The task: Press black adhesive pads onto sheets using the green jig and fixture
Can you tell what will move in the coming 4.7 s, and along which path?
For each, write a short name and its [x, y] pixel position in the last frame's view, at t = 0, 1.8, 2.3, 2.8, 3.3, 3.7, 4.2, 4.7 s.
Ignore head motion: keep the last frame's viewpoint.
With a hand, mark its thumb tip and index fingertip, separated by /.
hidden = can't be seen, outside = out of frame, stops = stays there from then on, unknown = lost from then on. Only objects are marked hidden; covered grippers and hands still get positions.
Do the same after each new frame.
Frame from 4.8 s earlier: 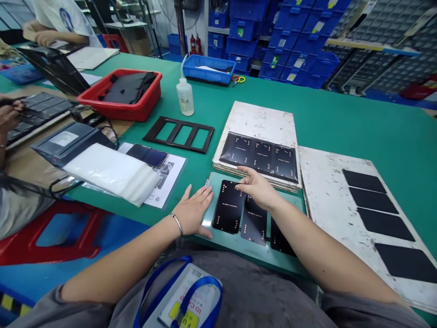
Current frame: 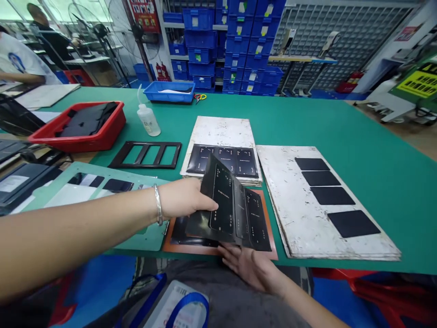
green hinged jig plate: [102, 205] [102, 205] [102, 205] [218, 214] [223, 219] stops
black three-panel sheet: [232, 208] [224, 151] stops
black adhesive pad: [312, 164] [310, 161] [308, 161] [310, 152] [261, 197] [254, 217] stops
right hand: [250, 245]/[220, 239] [286, 163]/[311, 154] [297, 162]/[314, 155] [312, 147]/[320, 135] [269, 179]/[268, 166] [253, 200]/[251, 194] [251, 206]/[247, 196] [265, 199]/[259, 189]

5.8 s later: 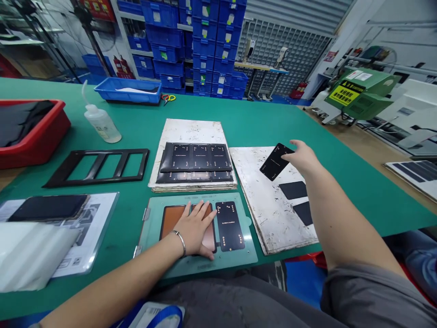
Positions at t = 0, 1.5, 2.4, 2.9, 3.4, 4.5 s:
black adhesive pad: [276, 161] [202, 229] stops
black adhesive pad: [294, 190] [294, 190] [299, 189] [226, 199] [153, 240] [165, 237]
left hand: [217, 260]/[216, 212] [189, 266]/[194, 217] [186, 266]/[194, 215] [183, 268]/[184, 215] [160, 279]/[157, 224] [164, 277]/[169, 231]
right hand: [282, 156]/[290, 142] [198, 246]/[195, 221] [291, 191]/[297, 177] [236, 183]/[238, 168] [169, 216]/[170, 206] [178, 263]/[177, 234]

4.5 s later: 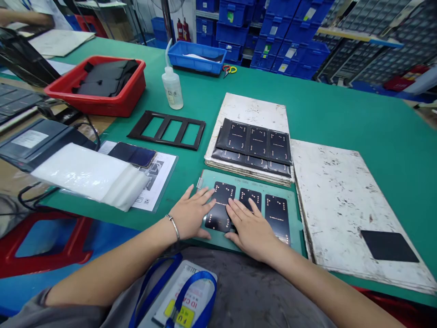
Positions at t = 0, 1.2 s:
green hinged jig plate: [247, 213] [277, 213]
black adhesive pad: [221, 207] [222, 194]
left hand: [211, 238]/[217, 201] [221, 249]/[238, 200]
right hand: [225, 232]/[224, 206] [380, 202]/[365, 168]

